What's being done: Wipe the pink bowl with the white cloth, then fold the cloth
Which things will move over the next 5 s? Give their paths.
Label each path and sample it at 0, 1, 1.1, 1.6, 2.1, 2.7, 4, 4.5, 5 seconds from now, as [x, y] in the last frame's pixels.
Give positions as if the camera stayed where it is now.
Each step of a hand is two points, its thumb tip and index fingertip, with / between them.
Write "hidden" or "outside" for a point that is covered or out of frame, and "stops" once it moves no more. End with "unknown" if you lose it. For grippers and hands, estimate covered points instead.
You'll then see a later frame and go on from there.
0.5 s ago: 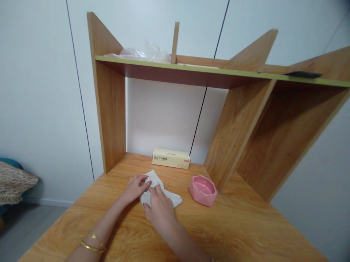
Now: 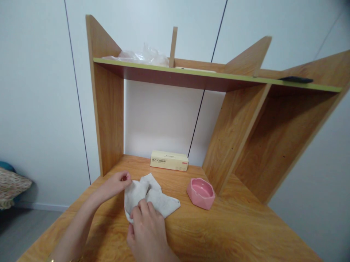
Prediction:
white cloth: [149, 196] [142, 198] [148, 185] [161, 152] [159, 160] [153, 194] [156, 199] stops
left hand: [131, 181]/[128, 185] [112, 184]/[107, 189] [119, 169]/[115, 173] [129, 140]/[128, 142] [125, 145]/[124, 147] [112, 184]/[111, 183] [139, 181]/[138, 181] [119, 197]/[113, 204] [120, 203]/[125, 202]
right hand: [134, 229]/[129, 219] [161, 178]/[159, 178] [168, 164]/[167, 164] [184, 129]/[183, 130] [188, 139]/[187, 140] [194, 186]/[192, 187] [186, 185]/[182, 186] [193, 222]/[190, 219] [194, 226]/[188, 227]

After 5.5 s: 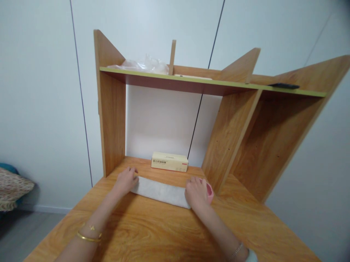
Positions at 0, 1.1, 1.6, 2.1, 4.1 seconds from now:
white cloth: [161, 192] [176, 210] [168, 208] [160, 206] hidden
left hand: [136, 180]/[138, 176] [171, 214]/[172, 209] [160, 194]/[160, 191] [143, 185]/[145, 184] [157, 202]/[157, 200]
right hand: [191, 187]/[188, 187] [206, 213]/[210, 216] [175, 188]/[173, 184] [174, 191]/[170, 188] unknown

